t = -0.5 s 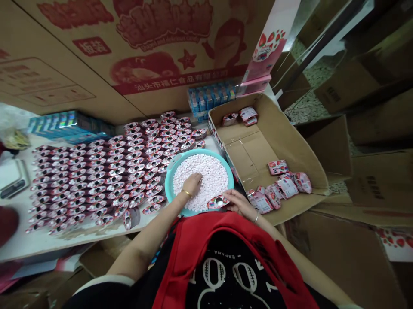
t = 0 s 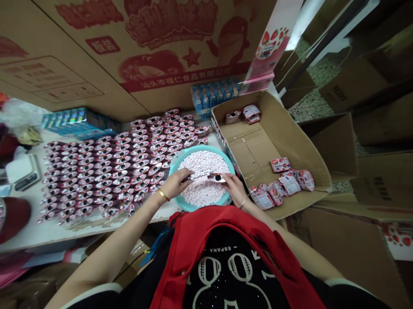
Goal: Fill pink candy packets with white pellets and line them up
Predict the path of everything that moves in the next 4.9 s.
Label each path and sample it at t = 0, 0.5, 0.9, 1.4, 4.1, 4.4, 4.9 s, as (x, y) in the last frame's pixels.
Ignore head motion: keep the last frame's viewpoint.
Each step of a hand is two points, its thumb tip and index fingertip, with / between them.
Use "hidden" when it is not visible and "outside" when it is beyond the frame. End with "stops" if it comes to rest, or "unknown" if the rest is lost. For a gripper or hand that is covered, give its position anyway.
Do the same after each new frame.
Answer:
narrow metal scoop: (197, 176) (206, 177) (196, 179) (202, 179) (176, 153) (188, 170) (204, 173)
pink strawberry candy packet: (218, 178) (215, 176) (218, 182) (217, 189) hidden hidden hidden
pink strawberry candy packet: (250, 112) (250, 112) (250, 112) (250, 112) (246, 109) (249, 124) (239, 174)
left hand: (193, 181)/(195, 175) (198, 179)/(199, 181) (191, 181)/(194, 180) (199, 181)/(200, 175) (170, 164)/(174, 158) (180, 175)/(185, 172) (204, 176)/(207, 173)
right hand: (224, 175)/(225, 176) (218, 173)/(219, 171) (226, 177)/(225, 177) (225, 183)/(224, 183) (243, 115)/(251, 101) (246, 127)/(249, 117) (239, 175)/(243, 167)

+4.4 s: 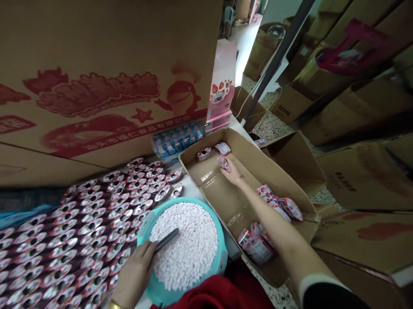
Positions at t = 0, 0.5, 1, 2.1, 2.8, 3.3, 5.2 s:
narrow metal scoop: (165, 240) (187, 235) (175, 263) (179, 254) (171, 269) (186, 278) (134, 301)
pink strawberry candy packet: (224, 163) (228, 256) (209, 246) (209, 263) (206, 263) (203, 262) outside
left hand: (154, 255)/(161, 245) (188, 240)/(192, 232) (170, 275)/(172, 262) (175, 260)/(177, 256) (163, 280)/(166, 266) (176, 287)/(181, 287) outside/(132, 299)
right hand: (222, 169)/(222, 156) (228, 255)/(230, 233) (212, 233)/(210, 231) (212, 263)/(211, 240) (208, 269)/(212, 245) (203, 267)/(206, 246) (275, 221)/(278, 209)

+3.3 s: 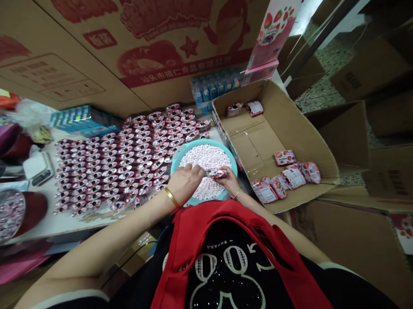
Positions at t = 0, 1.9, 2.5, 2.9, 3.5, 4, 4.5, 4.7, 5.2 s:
narrow metal scoop: (205, 173) (168, 187) (206, 173) (207, 174) (201, 173) (192, 171) (201, 174) (196, 172) (197, 172)
pink strawberry candy packet: (217, 173) (160, 187) hidden hidden hidden hidden hidden hidden hidden
pink strawberry candy packet: (294, 177) (294, 170) (255, 176) (229, 176) (210, 173) (220, 170) (220, 178) (217, 174) (210, 172)
left hand: (198, 174)/(200, 178) (168, 194)/(166, 186) (204, 178)/(208, 176) (203, 176)/(204, 172) (194, 174)/(197, 172) (188, 173)/(190, 173) (198, 174)/(199, 170) (191, 174)/(193, 170) (192, 175)/(193, 178)
right hand: (216, 179)/(220, 170) (284, 173)/(292, 166) (261, 166)/(245, 168) (226, 183)/(229, 175) (217, 177)/(210, 167) (221, 175)/(219, 165) (221, 182)/(219, 173) (219, 179)/(217, 170) (214, 177)/(209, 168)

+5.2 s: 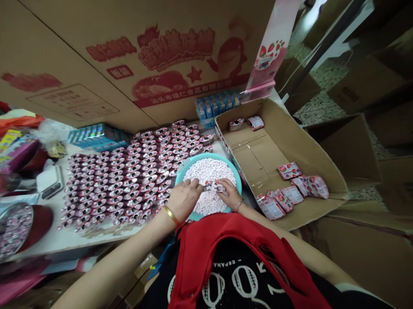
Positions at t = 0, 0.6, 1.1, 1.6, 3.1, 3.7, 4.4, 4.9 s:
narrow metal scoop: (203, 187) (211, 177) (166, 135) (193, 177) (197, 177) (209, 187) (207, 186) (211, 176)
pink strawberry candy packet: (215, 186) (210, 182) (160, 138) (164, 140) stops
pink strawberry candy packet: (236, 124) (236, 124) (236, 124) (238, 128) (221, 182) (232, 184) (216, 185) (211, 182)
left hand: (197, 190)/(199, 192) (205, 183)/(205, 174) (164, 138)/(161, 134) (188, 179)/(191, 177) (189, 185)/(191, 183) (206, 191)/(206, 186) (197, 188)/(200, 190) (201, 180)/(201, 174)
right hand: (219, 192)/(214, 182) (205, 182)/(202, 171) (243, 132)/(246, 126) (235, 130)/(241, 126) (222, 187)/(220, 179) (229, 187)/(231, 179) (219, 190)/(216, 181) (205, 180)/(206, 167)

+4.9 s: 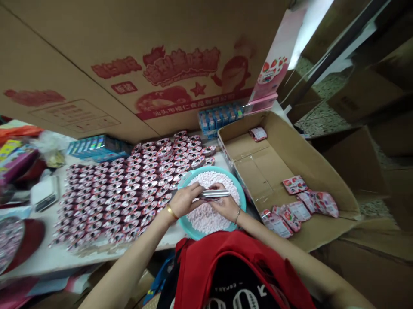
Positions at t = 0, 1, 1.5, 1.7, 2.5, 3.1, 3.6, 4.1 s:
narrow metal scoop: (215, 194) (197, 195) (211, 197) (205, 199) (197, 201) (208, 204) (211, 202) (210, 191)
pink strawberry candy packet: (213, 198) (176, 161) stops
pink strawberry candy packet: (259, 134) (250, 165) (242, 194) (233, 199) (229, 197) (231, 195) (220, 200) (210, 196)
left hand: (204, 199)/(204, 191) (192, 199)/(195, 197) (207, 200)/(208, 196) (199, 203)/(200, 197) (192, 203)/(195, 202) (202, 209)/(204, 204) (204, 205)/(204, 207) (201, 197)/(202, 189)

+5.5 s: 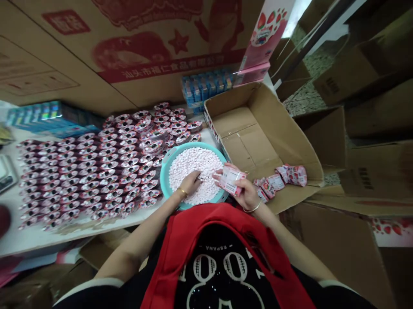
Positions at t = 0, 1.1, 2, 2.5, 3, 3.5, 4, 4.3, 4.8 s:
narrow metal scoop: (199, 177) (195, 175) (198, 175) (194, 179) (190, 172) (192, 178) (197, 179) (194, 176) (148, 146)
pink strawberry candy packet: (231, 179) (209, 174) (219, 184) (210, 177) (212, 175) (217, 175) (208, 176) (207, 177) (149, 153)
left hand: (201, 179)/(203, 174) (188, 181)/(191, 180) (200, 176)/(202, 173) (190, 183)/(192, 178) (182, 179)/(183, 178) (192, 179)/(192, 175) (189, 182)/(192, 184) (189, 183)/(189, 177) (146, 158)/(142, 150)
right hand: (234, 178)/(229, 165) (221, 160)/(211, 164) (229, 171)/(220, 174) (222, 165)/(210, 170) (224, 164)/(214, 169) (228, 165)/(217, 169) (219, 165)/(209, 170) (219, 164)/(205, 171) (204, 170)/(197, 170)

